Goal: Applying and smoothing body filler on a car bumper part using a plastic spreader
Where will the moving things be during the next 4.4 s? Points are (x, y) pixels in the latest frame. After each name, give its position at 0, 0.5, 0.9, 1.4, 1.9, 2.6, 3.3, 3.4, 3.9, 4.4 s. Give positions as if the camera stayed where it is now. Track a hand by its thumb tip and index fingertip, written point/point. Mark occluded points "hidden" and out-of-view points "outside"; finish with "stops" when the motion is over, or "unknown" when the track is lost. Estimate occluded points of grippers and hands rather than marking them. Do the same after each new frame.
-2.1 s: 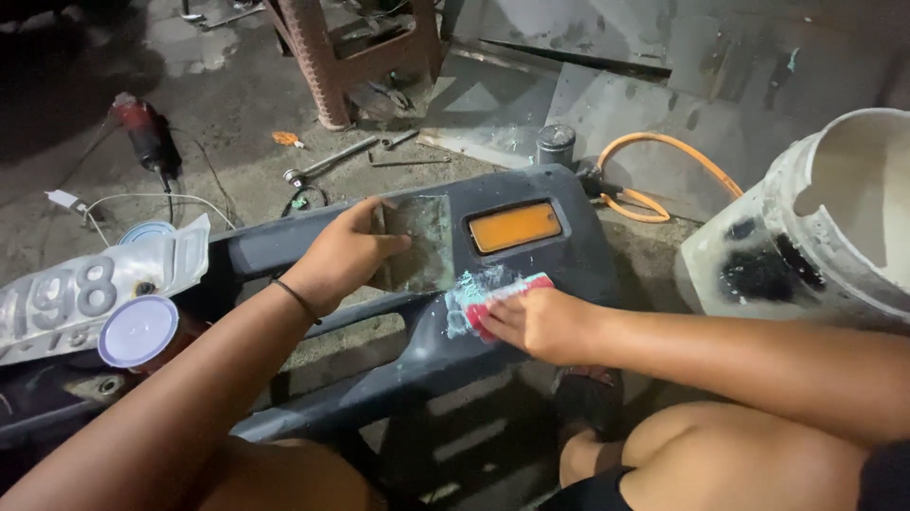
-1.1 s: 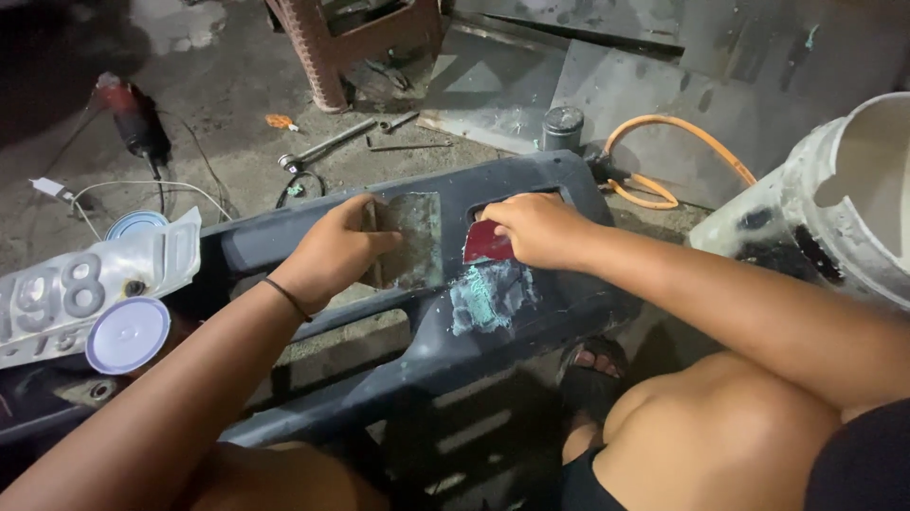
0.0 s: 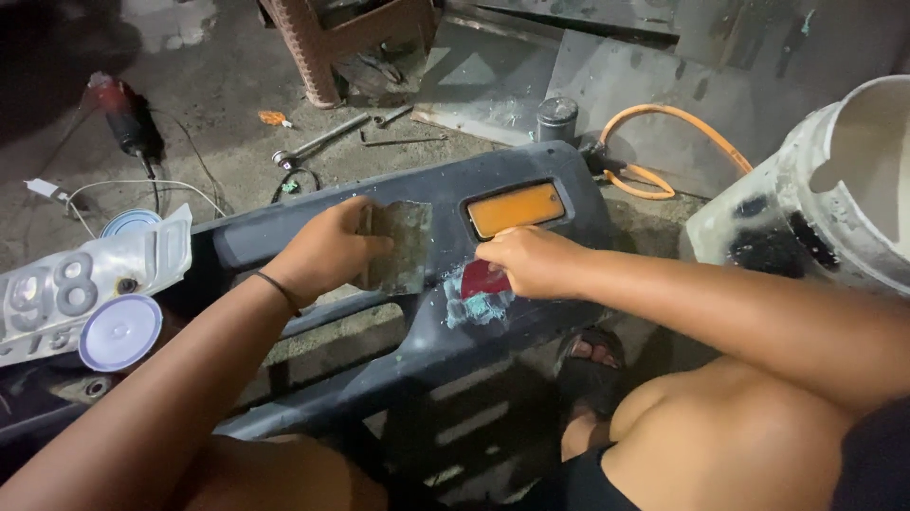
red plastic spreader: (485, 278) (492, 306) (535, 185) (504, 211) (511, 215) (549, 192) (526, 244) (526, 247) (529, 205) (514, 199)
metal putty scraper blade: (394, 247) (390, 235) (406, 183) (416, 193) (423, 195) (432, 250) (438, 251) (436, 252) (428, 213) (426, 190)
left hand: (397, 237)/(384, 214) (396, 233)/(377, 203) (393, 193)/(385, 171) (388, 199)/(379, 177) (401, 202)/(396, 186) (415, 241)/(413, 227) (427, 239)/(419, 223) (423, 238)/(420, 224) (405, 215)/(397, 194) (394, 195)/(390, 179)
right hand: (498, 266)/(492, 270) (502, 291)/(502, 299) (557, 173)/(535, 155) (520, 222)/(498, 197) (522, 227)/(501, 199) (558, 171)/(550, 131) (529, 218)/(506, 190) (527, 223)/(505, 195) (552, 205)/(550, 171) (539, 216)/(532, 211)

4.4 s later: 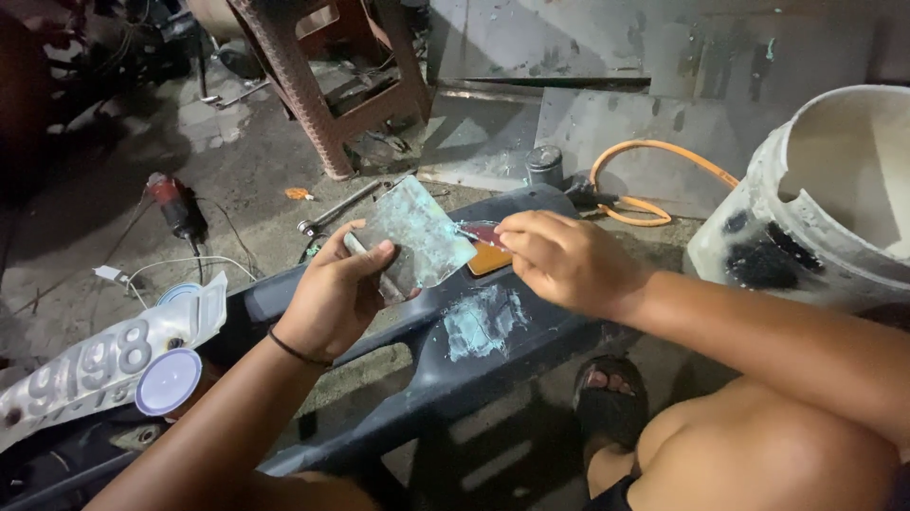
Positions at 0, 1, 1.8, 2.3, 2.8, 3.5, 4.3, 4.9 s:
red plastic spreader: (486, 236) (493, 265) (491, 213) (487, 272) (455, 247) (486, 247) (495, 284) (466, 237)
metal putty scraper blade: (414, 237) (406, 269) (410, 254) (418, 282) (406, 252) (434, 292) (406, 254) (406, 244)
left hand: (387, 244)/(384, 231) (395, 266)/(387, 248) (383, 256)/(377, 238) (407, 271)/(406, 259) (385, 250)/(381, 238) (422, 282)/(423, 268) (388, 252)/(383, 235) (383, 245)/(380, 231)
right hand: (511, 248)/(501, 244) (487, 242)/(463, 221) (518, 209)/(492, 195) (489, 250)/(464, 236) (488, 257)/(462, 251) (493, 223)/(470, 207) (491, 261)/(468, 249) (495, 254)/(481, 251)

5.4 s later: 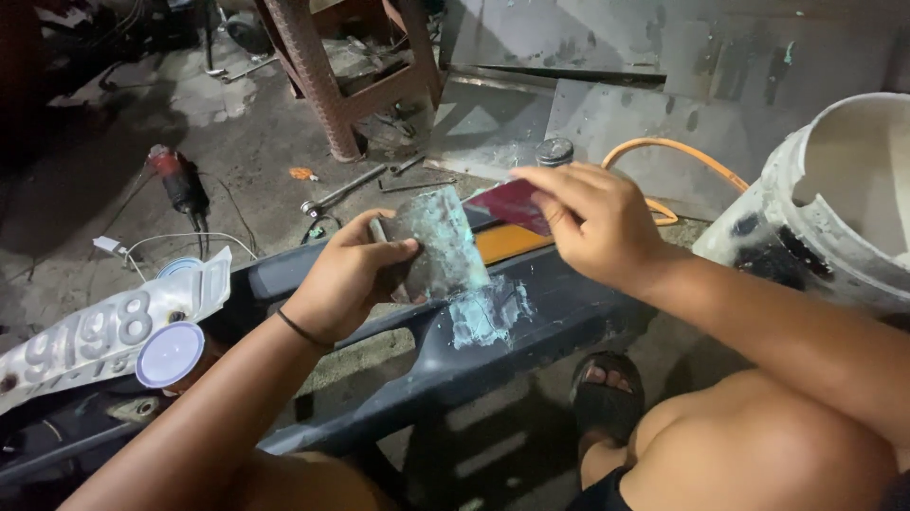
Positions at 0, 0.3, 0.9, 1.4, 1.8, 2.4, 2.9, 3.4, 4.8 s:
red plastic spreader: (515, 206) (488, 228) (499, 234) (516, 227) (508, 218) (527, 245) (481, 230) (523, 198) (488, 249)
metal putty scraper blade: (432, 246) (431, 247) (417, 236) (438, 257) (432, 249) (433, 248) (425, 238) (425, 236) (431, 268)
left hand: (418, 242)/(412, 223) (418, 243)/(409, 224) (402, 231)/(395, 217) (416, 253)/(416, 237) (411, 245)/(410, 230) (420, 248)/(415, 228) (401, 235)/(404, 222) (402, 235)/(404, 220) (415, 251)/(415, 249)
right hand: (540, 191)/(516, 176) (529, 217)/(488, 215) (510, 260)/(482, 262) (529, 199)/(510, 177) (531, 209)/(510, 199) (532, 213)/(525, 191) (509, 255)/(491, 245) (544, 194)/(542, 174) (523, 229)/(478, 232)

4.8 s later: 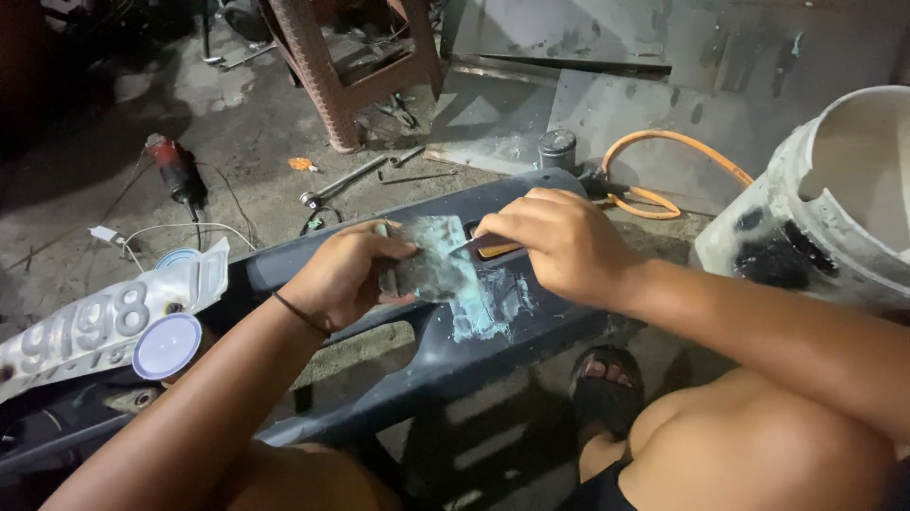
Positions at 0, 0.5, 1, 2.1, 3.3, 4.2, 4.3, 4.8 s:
red plastic spreader: (488, 241) (503, 250) (522, 266) (503, 301) (491, 292) (497, 303) (491, 288) (493, 305)
metal putty scraper blade: (429, 260) (439, 273) (381, 265) (380, 258) (392, 259) stops
left hand: (414, 243)/(414, 241) (419, 256)/(422, 251) (378, 256)/(373, 240) (381, 257)/(375, 230) (391, 260)/(382, 224) stops
right hand: (523, 221)/(477, 224) (511, 226)/(490, 212) (521, 257)/(504, 237) (527, 290)/(505, 299) (519, 285)/(496, 288) (523, 307)/(504, 300) (519, 292)/(495, 286) (509, 314)/(485, 309)

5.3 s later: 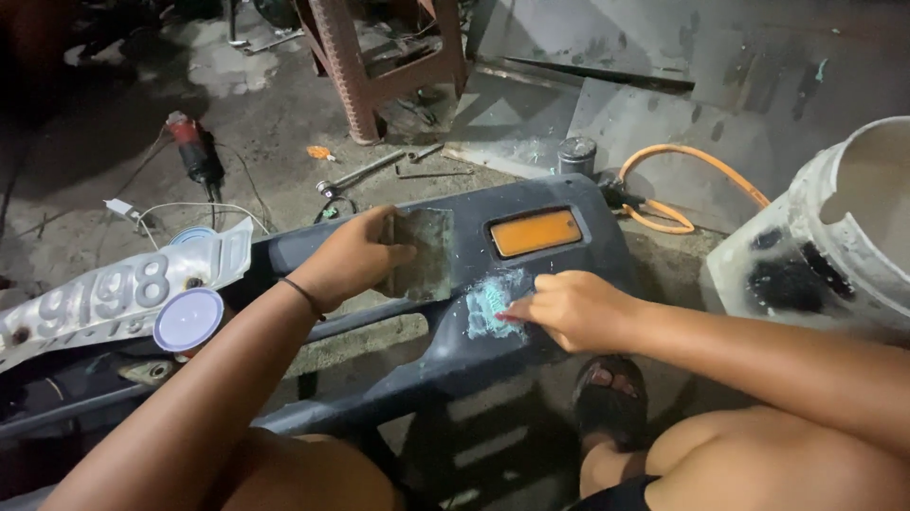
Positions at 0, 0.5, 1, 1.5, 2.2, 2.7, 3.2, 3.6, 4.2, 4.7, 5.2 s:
red plastic spreader: (509, 315) (511, 294) (527, 315) (498, 297) (537, 257) (507, 235) (523, 236) (552, 208) (541, 237) (547, 253) (549, 232)
metal putty scraper blade: (418, 253) (416, 248) (415, 252) (416, 249) (423, 244) (452, 223) (458, 221) (458, 214) (467, 223) (472, 199) (468, 273)
left hand: (427, 256)/(409, 216) (421, 251)/(404, 213) (416, 254)/(405, 216) (419, 253)/(414, 219) (422, 244)/(415, 221) (440, 225)/(431, 209) (438, 231)/(432, 216) (445, 220)/(432, 202) (452, 227)/(439, 211) (453, 209)/(438, 180) (456, 259)/(457, 247)
right hand: (537, 315)/(514, 313) (526, 307)/(498, 299) (555, 316)/(542, 320) (523, 302)/(501, 293) (543, 259)/(531, 242) (526, 252)/(501, 227) (540, 249)/(519, 224) (570, 220)/(556, 190) (540, 239)/(521, 211) (531, 249)/(518, 224) (550, 216)/(535, 181)

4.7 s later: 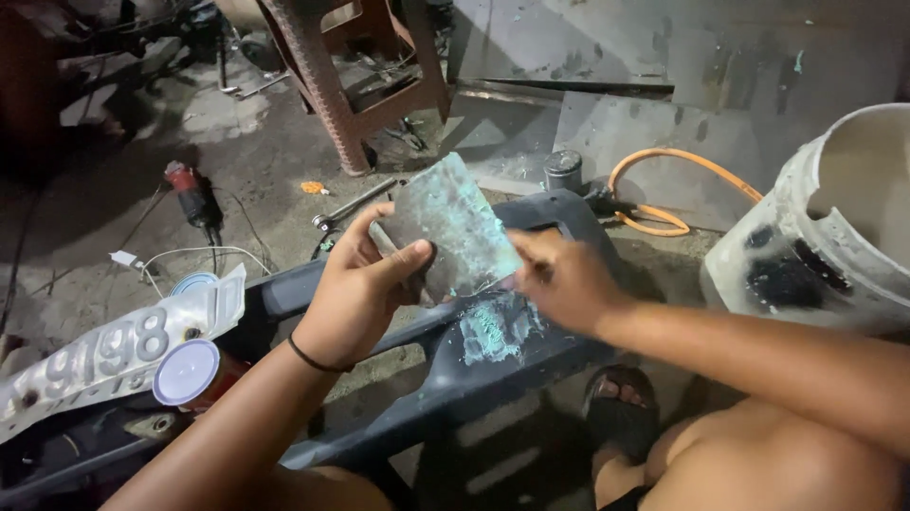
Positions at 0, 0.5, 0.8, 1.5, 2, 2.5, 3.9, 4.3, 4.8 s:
red plastic spreader: (532, 273) (530, 253) (516, 268) (530, 229) (507, 243) (510, 245) (531, 238) (538, 228) (538, 228)
metal putty scraper blade: (448, 230) (455, 299) (452, 298) (427, 248) (436, 233) (435, 226) (461, 284) (454, 277) (454, 279)
left hand: (429, 242)/(413, 214) (441, 287)/(443, 274) (442, 285)/(442, 273) (413, 250)/(405, 227) (417, 242)/(407, 222) (417, 236)/(401, 218) (442, 279)/(453, 262) (429, 276)/(426, 246) (438, 267)/(439, 254)
right hand: (516, 269)/(501, 246) (528, 238)/(512, 204) (513, 253)/(493, 224) (548, 236)/(549, 211) (516, 259)/(527, 259) (521, 264)/(529, 264) (535, 223)/(521, 193) (541, 212)/(531, 179) (543, 215)/(531, 184)

